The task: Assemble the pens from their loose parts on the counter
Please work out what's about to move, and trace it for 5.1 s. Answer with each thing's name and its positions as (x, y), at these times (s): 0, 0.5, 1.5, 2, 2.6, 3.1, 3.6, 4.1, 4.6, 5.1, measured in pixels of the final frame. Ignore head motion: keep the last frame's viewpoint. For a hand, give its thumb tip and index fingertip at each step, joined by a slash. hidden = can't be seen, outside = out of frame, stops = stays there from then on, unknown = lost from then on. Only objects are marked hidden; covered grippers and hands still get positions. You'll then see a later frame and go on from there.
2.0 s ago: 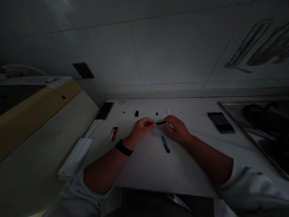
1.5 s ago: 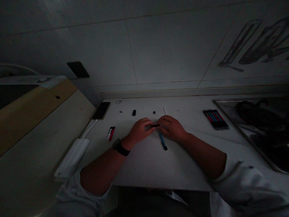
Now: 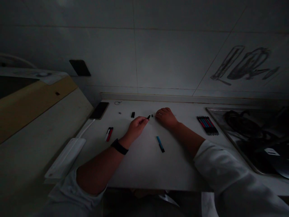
black pen grip section: (148, 118) (151, 122) (152, 122) (153, 123) (152, 122) (151, 122) (150, 122) (152, 126) (150, 124) (147, 119)
blue pen barrel: (160, 144) (160, 144) (160, 144) (160, 144) (160, 144) (160, 144) (160, 144) (160, 144) (160, 144) (160, 137)
white ink refill: hidden (161, 118) (164, 118) (166, 121) (166, 129) (161, 120) (161, 122) (157, 126) (158, 122) (153, 113)
left hand: (148, 120)/(148, 121) (151, 126)/(151, 123) (152, 126)/(152, 124) (153, 126)/(153, 125) (151, 125)/(151, 124) (149, 125)/(149, 123) (149, 124)/(149, 122) (152, 128)/(153, 127) (150, 126)/(150, 125) (146, 122)/(146, 120)
right hand: (158, 117)/(156, 117) (158, 120)/(159, 120) (162, 119)/(160, 117) (169, 121)/(165, 121) (167, 129)/(167, 130) (163, 121)/(160, 121) (163, 122)/(161, 122) (158, 126)/(155, 125) (163, 122)/(162, 123) (157, 139)/(160, 139)

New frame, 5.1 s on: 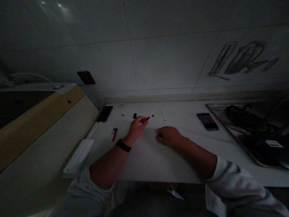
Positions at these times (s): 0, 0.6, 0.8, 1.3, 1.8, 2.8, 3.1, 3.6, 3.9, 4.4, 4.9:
black pen grip section: (147, 119) (147, 120) (148, 121) (149, 122) (151, 125) stops
blue pen barrel: (161, 135) (168, 118) (166, 120) (167, 120) (160, 126) stops
white ink refill: (152, 113) (155, 117) (156, 119) (157, 121) hidden hidden hidden hidden hidden hidden hidden
left hand: (147, 122)/(146, 120) (147, 122)/(147, 120) (148, 123)/(149, 121) (149, 124)/(150, 122) (153, 127)/(153, 126) stops
right hand: (158, 137)/(161, 138) (165, 118)/(166, 118) (164, 121)/(163, 120) (164, 121)/(162, 120) (159, 127)/(158, 126) (159, 127)/(159, 127) (159, 127)/(159, 126) (159, 127)/(159, 124) (159, 127)/(159, 125) (159, 127)/(159, 125) (159, 127)/(159, 127)

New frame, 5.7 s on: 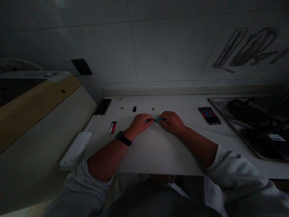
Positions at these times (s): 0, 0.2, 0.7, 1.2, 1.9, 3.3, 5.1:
black pen grip section: (151, 120) (151, 119) (151, 118) (153, 120) (198, 112) hidden hidden
blue pen barrel: (160, 119) (161, 119) (161, 117) (160, 115) (196, 101) (198, 111) (201, 116)
right hand: (160, 121)/(159, 120) (160, 121)/(159, 119) (161, 118)/(162, 112) (162, 116)/(162, 114) (195, 99)/(197, 96) (199, 111)/(198, 109) (162, 124)/(159, 126)

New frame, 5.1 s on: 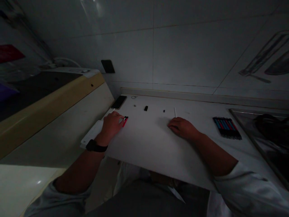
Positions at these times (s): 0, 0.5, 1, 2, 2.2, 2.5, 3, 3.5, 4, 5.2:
red pen barrel: hidden (131, 125) (166, 121) (165, 117) (164, 117) (163, 116) (165, 119) (167, 119) (173, 118) (170, 136)
right hand: (171, 127)/(167, 128) (171, 127)/(168, 128) (170, 125)/(168, 122) (192, 114)/(192, 111) (195, 113)/(194, 112) (187, 112)/(187, 112) (173, 119)/(172, 119) (170, 121)/(170, 117) (175, 118)/(175, 116) (172, 124)/(170, 124)

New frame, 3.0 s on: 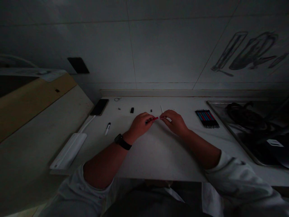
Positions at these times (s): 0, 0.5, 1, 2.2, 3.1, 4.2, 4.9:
red pen barrel: (153, 120) (155, 120) (161, 118) (160, 137) stops
black pen grip section: (133, 110) (133, 110) (133, 110) (133, 110) (136, 110) (155, 115) (154, 116)
silver pen tip: hidden hidden (119, 109) hidden hidden (149, 114) (150, 116)
left hand: (153, 121)/(155, 120) (155, 122)/(156, 121) (154, 118)/(154, 116) (125, 108)/(125, 108) (123, 99)/(123, 102) (149, 116)/(148, 114) (150, 117)/(149, 116)
right hand: (161, 118)/(160, 119) (158, 121)/(158, 117) (163, 117)/(162, 115) (161, 124)/(158, 123) (140, 110)/(136, 109) (157, 117)/(156, 115) (157, 118)/(154, 117)

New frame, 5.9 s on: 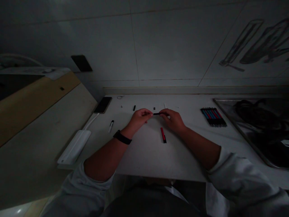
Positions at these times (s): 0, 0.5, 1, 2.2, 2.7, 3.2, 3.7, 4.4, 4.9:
black pen grip section: (157, 114) (157, 114) (157, 114) (156, 117) (148, 109) (146, 107) (148, 108) (156, 116) (156, 116)
small black pen connector: (155, 108) (155, 108) (155, 108) (155, 108) (155, 108) (155, 108) (158, 108) (161, 113) (159, 115)
left hand: (153, 115)/(152, 114) (153, 115)/(151, 114) (152, 115)/(151, 114) (154, 120)/(153, 115) (148, 112)/(148, 111) (146, 110)/(146, 109) (147, 111)/(147, 110) (155, 119)/(154, 117) (155, 119)/(155, 118)
right hand: (161, 115)/(159, 115) (161, 115)/(160, 115) (161, 115)/(160, 114) (161, 117)/(159, 117) (161, 112)/(159, 109) (158, 110)/(155, 108) (159, 109)/(157, 109) (161, 113)/(163, 112) (160, 115)/(160, 115)

